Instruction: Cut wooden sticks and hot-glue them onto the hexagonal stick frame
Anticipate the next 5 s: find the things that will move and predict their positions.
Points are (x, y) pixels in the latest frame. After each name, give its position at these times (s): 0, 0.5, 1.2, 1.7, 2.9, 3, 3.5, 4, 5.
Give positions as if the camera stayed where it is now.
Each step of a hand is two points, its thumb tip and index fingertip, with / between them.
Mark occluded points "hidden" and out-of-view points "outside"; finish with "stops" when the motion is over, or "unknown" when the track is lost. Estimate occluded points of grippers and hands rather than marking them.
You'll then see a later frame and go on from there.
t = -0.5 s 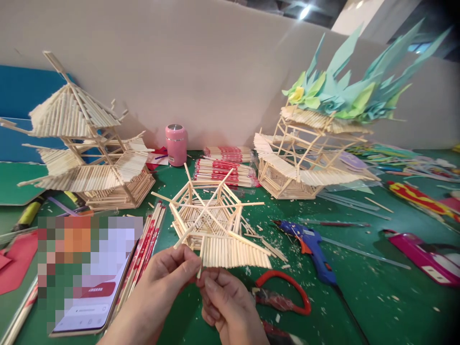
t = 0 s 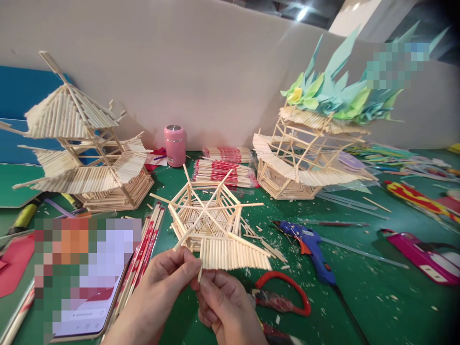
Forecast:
short wooden stick: (201, 261) (201, 260) (202, 258) (202, 256) (202, 256) (202, 256) (195, 260) (196, 297) (185, 306)
scissors with red and yellow handles: (265, 302) (265, 302) (265, 302) (265, 302) (265, 302) (265, 302) (265, 302) (265, 302) (246, 340)
left hand: (202, 258)/(200, 280) (206, 256)/(202, 275) (202, 266)/(198, 274) (206, 265)/(198, 271) (205, 265)/(199, 273) (204, 266)/(198, 274) (200, 271)/(196, 282) (205, 312)/(203, 323) (180, 325)/(183, 315)
right hand: (202, 276)/(193, 291) (203, 276)/(194, 289) (202, 278)/(193, 285) (204, 278)/(194, 286) (208, 274)/(199, 286) (208, 274)/(199, 286) (205, 296)/(197, 305) (299, 334)/(275, 290) outside/(245, 301)

